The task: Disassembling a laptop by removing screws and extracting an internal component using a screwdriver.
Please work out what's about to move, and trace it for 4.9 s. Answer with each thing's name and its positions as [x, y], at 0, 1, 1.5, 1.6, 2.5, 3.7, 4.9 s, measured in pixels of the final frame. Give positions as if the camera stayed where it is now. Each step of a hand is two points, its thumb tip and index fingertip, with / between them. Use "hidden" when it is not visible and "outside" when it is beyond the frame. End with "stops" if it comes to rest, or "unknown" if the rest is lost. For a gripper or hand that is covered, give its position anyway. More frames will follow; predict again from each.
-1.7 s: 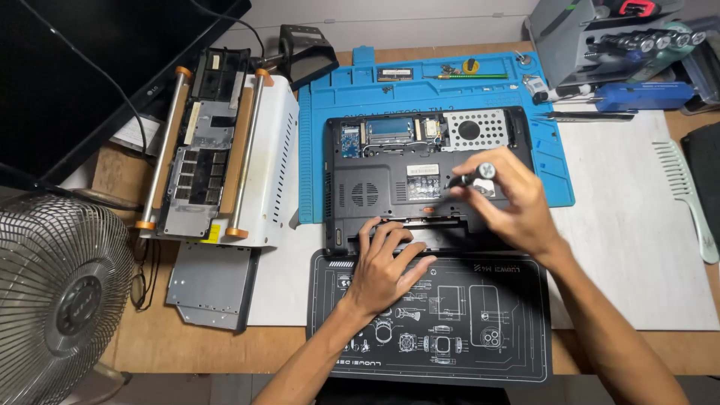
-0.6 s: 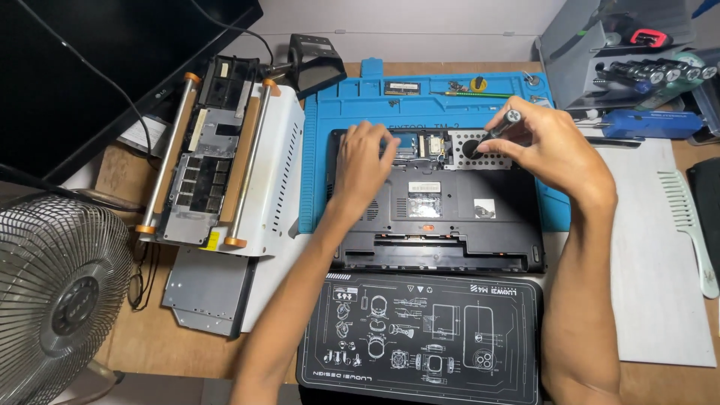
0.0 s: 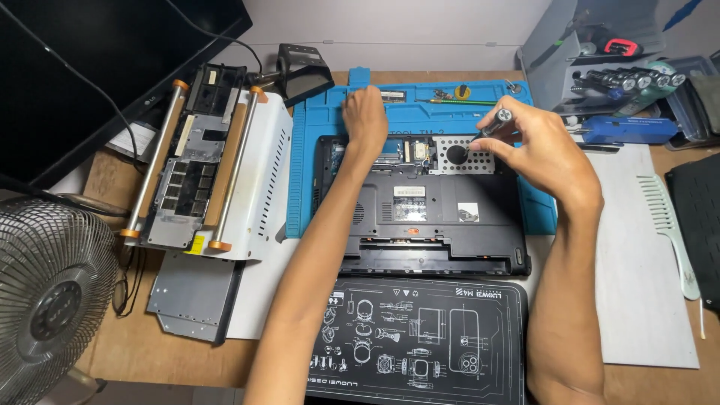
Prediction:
black and silver precision screwdriver: [491, 128] [462, 120] [456, 116] [456, 116] [456, 114] [460, 112] [327, 98]
left hand: [365, 113]/[376, 115] [409, 153]/[413, 135] [419, 144]/[418, 129] [419, 142]/[417, 128] [418, 138]/[414, 131] [425, 141]/[419, 132] [338, 118]/[338, 104]
right hand: [471, 147]/[485, 134] [445, 138]/[449, 117] [442, 131]/[442, 106] [443, 131]/[443, 106] [444, 127]/[449, 108] [448, 124]/[455, 103] [443, 116]/[447, 97]

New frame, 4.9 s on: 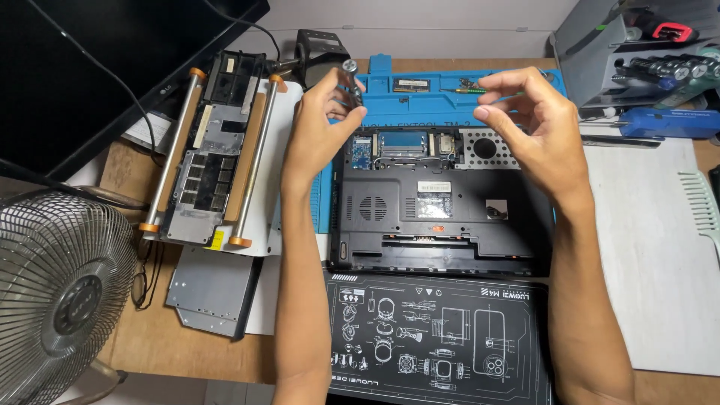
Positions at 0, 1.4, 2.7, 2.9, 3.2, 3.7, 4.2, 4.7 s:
black and silver precision screwdriver: [352, 88] [329, 119] [331, 120] [331, 120] [333, 122] [342, 134] [344, 137] [343, 131]
left hand: [363, 109]/[364, 94] [339, 137]/[341, 129] [342, 139]/[342, 132] [341, 139]/[341, 133] [342, 141]/[343, 133] [346, 152]/[353, 144] [350, 158]/[357, 141] [350, 155]/[347, 145]
right hand: [478, 108]/[483, 87] [472, 112]/[471, 100] [469, 114]/[466, 102] [468, 115]/[467, 102] [469, 116]/[466, 101] [468, 117]/[466, 102] [376, 158]/[374, 140] [336, 140]/[330, 131]

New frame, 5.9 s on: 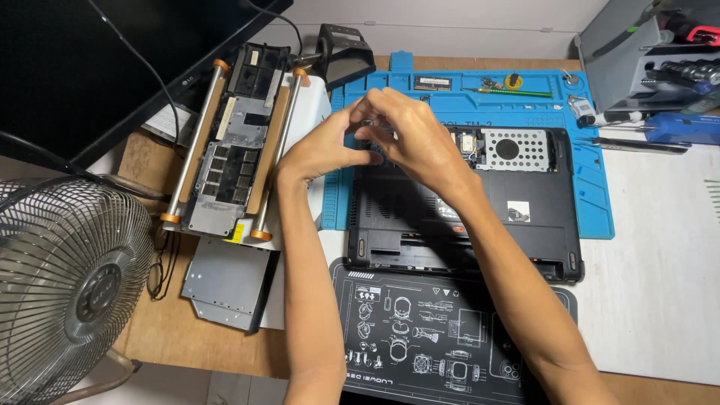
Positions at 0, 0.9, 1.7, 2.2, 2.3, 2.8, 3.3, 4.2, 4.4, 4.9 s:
left hand: [379, 161]/[388, 117] [382, 160]/[384, 114] [381, 158]/[380, 121] [384, 156]/[385, 120] [378, 151]/[383, 119] [380, 152]/[378, 125] [378, 152]/[376, 123] [378, 153]/[369, 128] [379, 152]/[373, 133] [377, 152]/[380, 135]

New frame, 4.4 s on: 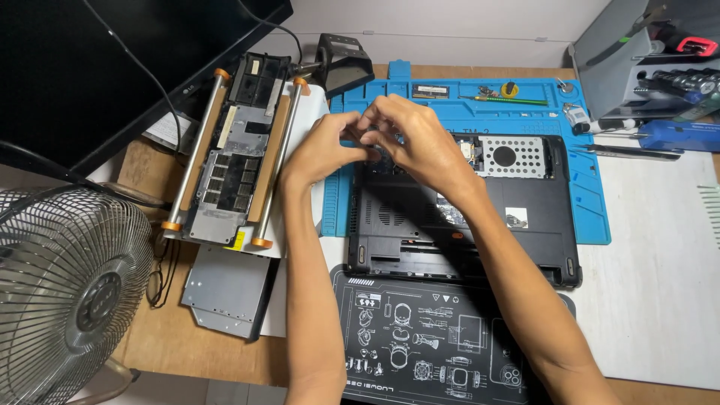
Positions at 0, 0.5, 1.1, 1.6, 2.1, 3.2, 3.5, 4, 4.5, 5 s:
black and silver precision screwdriver: [370, 128] [373, 128] [371, 129] [372, 128] [372, 125] [541, 109] [622, 172] [593, 195] [600, 199] [591, 208]
left hand: [381, 160]/[375, 142] [379, 160]/[381, 143] [373, 157]/[367, 145] [374, 162]/[374, 150] [379, 142]/[385, 134] [410, 119]/[400, 121] [405, 125]/[399, 128] [409, 144]/[403, 133] [405, 152]/[402, 134] [285, 267]/[295, 259]
right hand: [364, 142]/[367, 132] [365, 140]/[366, 131] [363, 143]/[364, 132] [364, 139]/[365, 131] [362, 136]/[364, 113] [544, 92]/[542, 104] [612, 159]/[600, 168] [585, 194]/[598, 180] [588, 186]/[597, 175] [314, 293]/[307, 278]

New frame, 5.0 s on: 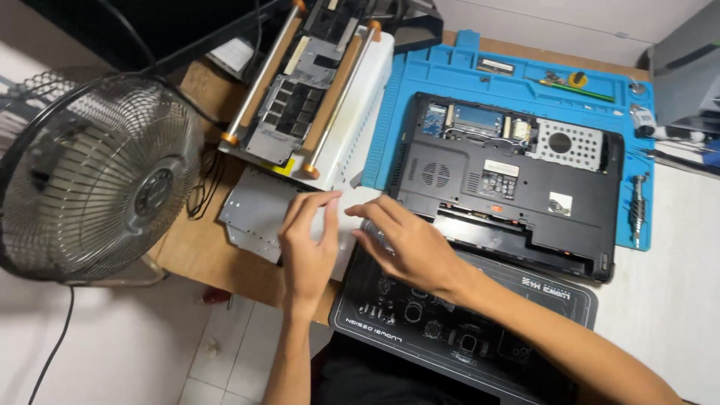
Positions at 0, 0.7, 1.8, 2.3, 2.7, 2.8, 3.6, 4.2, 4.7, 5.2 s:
black and silver precision screwdriver: [637, 209] [637, 209] [637, 209] [636, 201] [703, 191] outside [607, 170] [589, 179] [540, 146] [507, 111]
silver laptop optical drive: [261, 216] [267, 226] [363, 267] [540, 188] [605, 140] [611, 139] [650, 157] [635, 167] [681, 174] [671, 184]
left hand: [334, 202]/[345, 196] [236, 218]/[226, 204] [322, 266]/[319, 222] [491, 184]/[504, 153] [558, 144]/[595, 128] [565, 148]/[600, 129] [619, 140]/[628, 159] [607, 138]/[609, 177] [569, 90]/[566, 139] [533, 65]/[521, 108]
right hand: [355, 233]/[351, 217] [302, 277]/[296, 241] [469, 233]/[471, 219] [625, 205]/[645, 199] [699, 195]/[708, 187] outside [696, 209]/[708, 191] [669, 188]/[669, 166] [692, 212]/[708, 176] [695, 220]/[700, 169]

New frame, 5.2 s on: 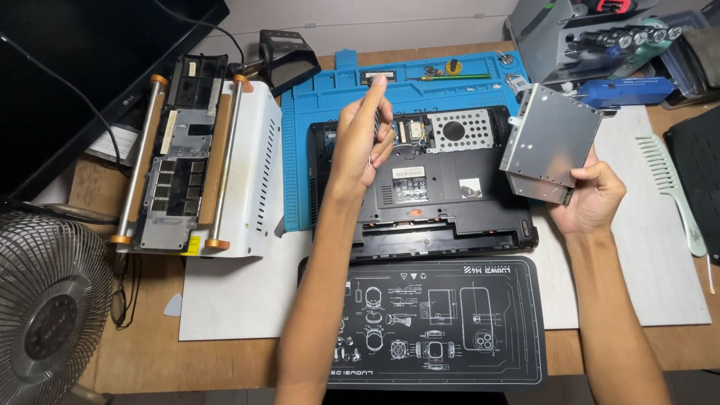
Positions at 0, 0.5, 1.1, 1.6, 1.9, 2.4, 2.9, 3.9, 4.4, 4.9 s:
black and silver precision screwdriver: [376, 126] [423, 126] [458, 144] [460, 150] stops
silver laptop optical drive: [550, 143] [544, 147] [554, 162] [562, 167] [567, 171] [570, 180] [556, 182] [546, 184] [543, 185] [535, 186]
left hand: [382, 78]/[389, 119] [436, 106]/[426, 140] [475, 140]/[459, 169] [476, 149]/[463, 175] stops
right hand: [578, 171]/[570, 122] [576, 145]/[573, 131] [589, 148]/[598, 124] [593, 151]/[598, 135] [600, 154]/[606, 137] [601, 163]/[607, 143] [579, 162]/[586, 151] [581, 152]/[580, 156] [577, 154]/[574, 150] [563, 156]/[563, 156]

